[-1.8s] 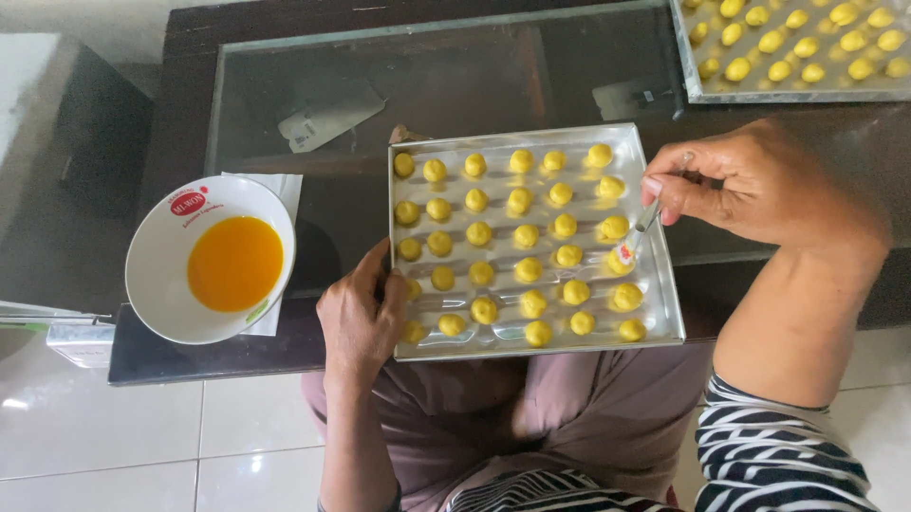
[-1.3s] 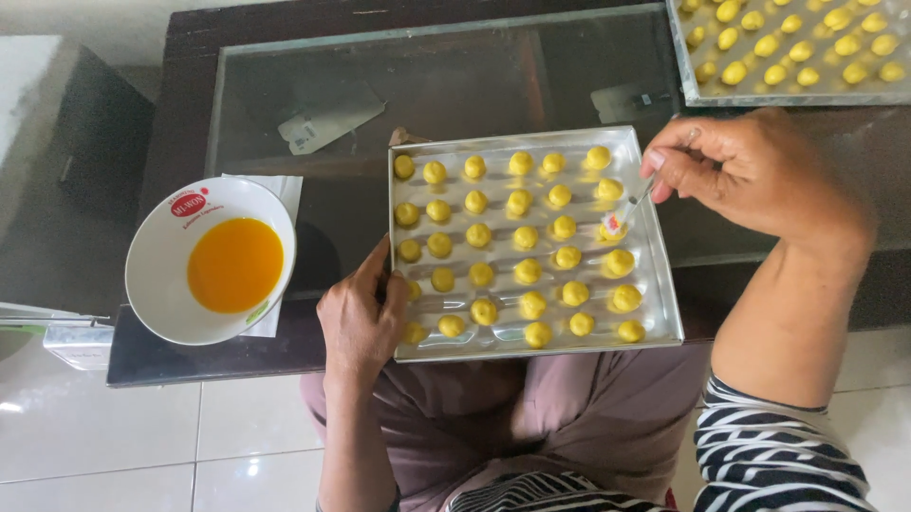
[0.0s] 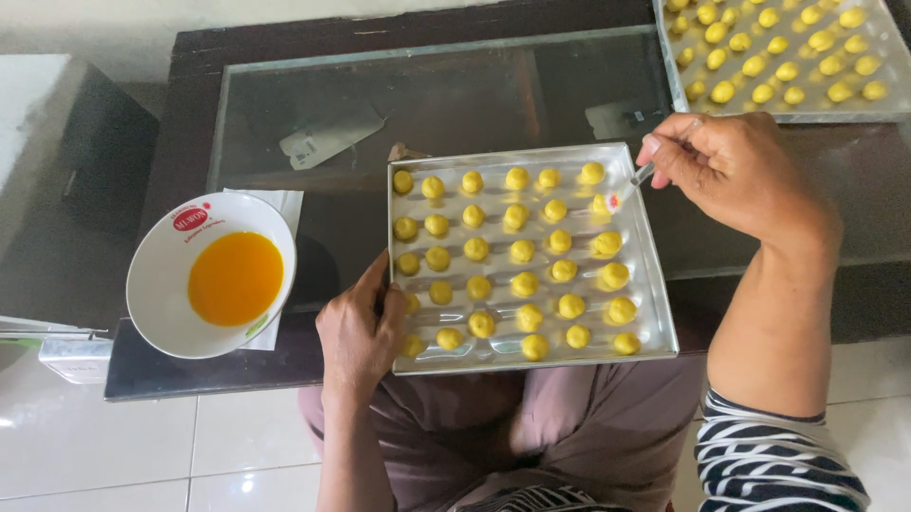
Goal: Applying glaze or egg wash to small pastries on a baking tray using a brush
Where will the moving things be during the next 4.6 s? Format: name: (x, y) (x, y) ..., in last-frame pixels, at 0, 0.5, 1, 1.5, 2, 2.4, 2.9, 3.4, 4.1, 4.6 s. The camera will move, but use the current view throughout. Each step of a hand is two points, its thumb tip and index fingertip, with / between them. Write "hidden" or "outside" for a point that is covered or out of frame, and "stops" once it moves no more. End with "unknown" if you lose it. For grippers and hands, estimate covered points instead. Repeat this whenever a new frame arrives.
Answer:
small pastry brush: (645, 172) (646, 172) (645, 165) (632, 145) (640, 139) (589, 155) (594, 147) (558, 153) (564, 153) (567, 143)
right hand: (660, 147)/(655, 157) (659, 145)/(653, 155) (661, 136)/(652, 153) (647, 120)/(640, 132) (655, 110)/(649, 129) (596, 131)/(596, 155) (600, 122)/(603, 144) (572, 136)/(566, 155) (576, 135)/(574, 156) (583, 122)/(576, 141)

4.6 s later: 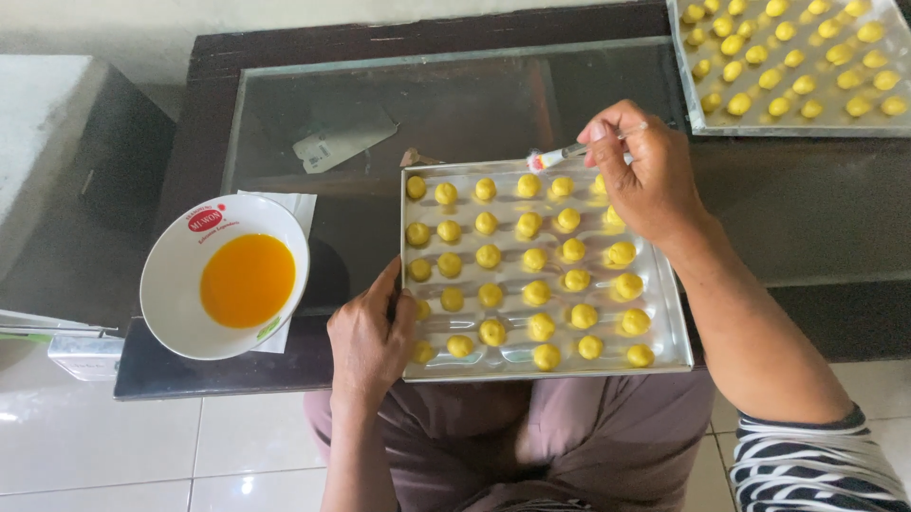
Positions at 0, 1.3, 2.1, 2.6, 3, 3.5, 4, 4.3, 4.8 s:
small pastry brush: (578, 148) (524, 166) (484, 187) (461, 180) (462, 181) (457, 223) (459, 221) (479, 210) (483, 213)
right hand: (595, 128)/(587, 146) (535, 163)/(534, 166) (494, 192)/(491, 189) (482, 187)/(465, 183) (484, 191)/(466, 186) (477, 220)/(465, 225) (481, 219)/(471, 224) (497, 204)/(488, 211) (495, 205)/(489, 214)

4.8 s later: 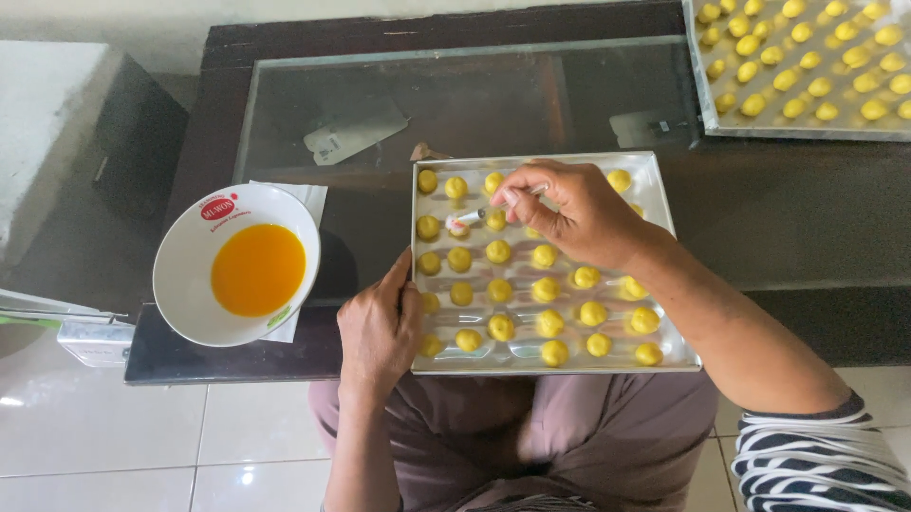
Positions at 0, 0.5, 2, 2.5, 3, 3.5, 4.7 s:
small pastry brush: (495, 208) (533, 194) (580, 172) (572, 199) (558, 201) (611, 175) (663, 170)
right hand: (508, 200)/(501, 209) (550, 171)/(543, 190) (597, 147)/(593, 169) (577, 172)/(578, 190) (562, 182)/(562, 200) (619, 141)/(620, 164) (684, 142)/(676, 153)

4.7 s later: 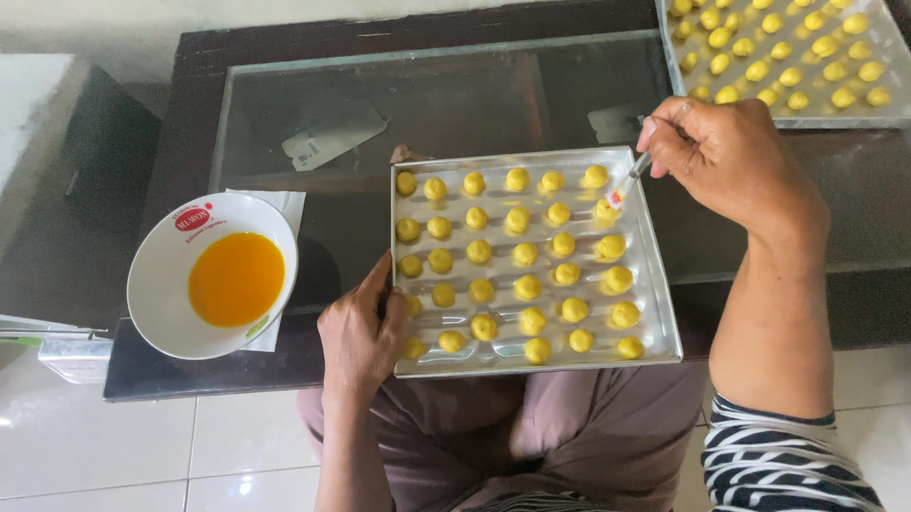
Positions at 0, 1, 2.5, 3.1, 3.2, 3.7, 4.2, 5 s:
small pastry brush: (641, 165) (639, 211) (639, 199) (624, 215) (631, 200) (616, 199) (586, 207) (552, 211)
right hand: (659, 136)/(652, 147) (646, 192)/(642, 188) (650, 174)/(645, 175) (633, 194)/(629, 185) (638, 181)/(633, 170) (630, 185)/(628, 177) (596, 195)/(590, 187) (564, 188)/(571, 211)

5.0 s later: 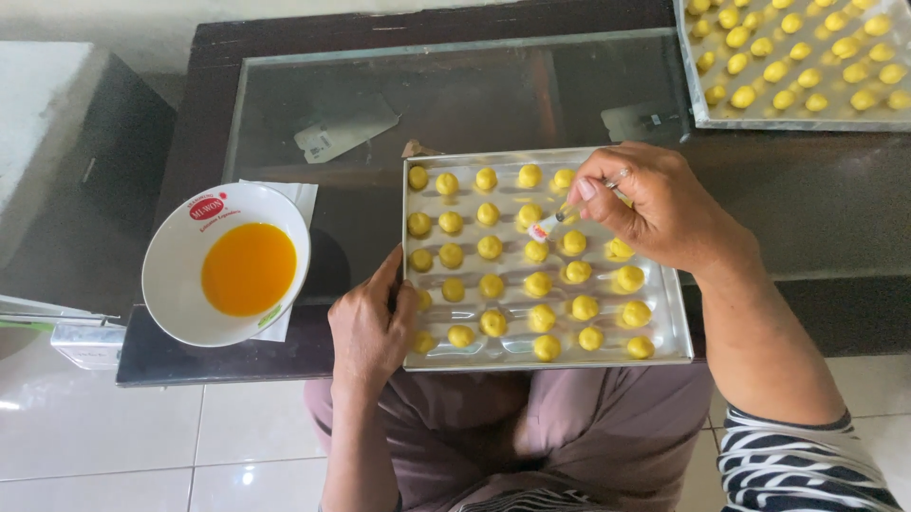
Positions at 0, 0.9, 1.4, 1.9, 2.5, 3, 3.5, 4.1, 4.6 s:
small pastry brush: (568, 208) (525, 218) (523, 225) (526, 223) (486, 233) (491, 233) (465, 255) (470, 280) (497, 263)
right hand: (581, 184)/(587, 208) (536, 207)/(536, 222) (538, 212)/(538, 226) (538, 204)/(538, 221) (503, 231)/(497, 236) (511, 230)/(502, 235) (482, 254)/(474, 256) (485, 281)/(473, 284) (515, 249)/(508, 263)

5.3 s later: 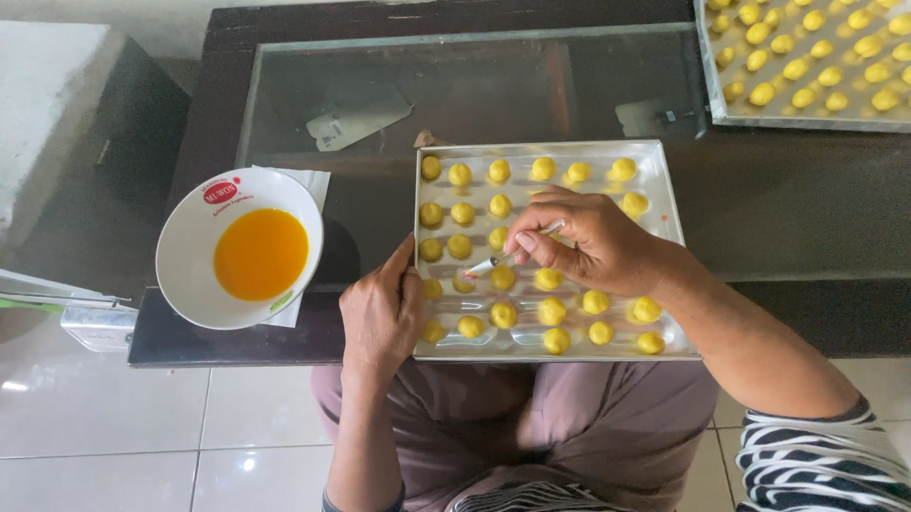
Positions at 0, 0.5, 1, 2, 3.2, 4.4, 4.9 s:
small pastry brush: (508, 253) (541, 235) (563, 241) (628, 228) (680, 233) (637, 245) (640, 251)
right hand: (524, 239)/(519, 255) (558, 212)/(557, 233) (573, 217)/(578, 239) (635, 204)/(630, 199) (687, 210)/(678, 207) (653, 234)/(639, 228) (653, 246)/(635, 231)

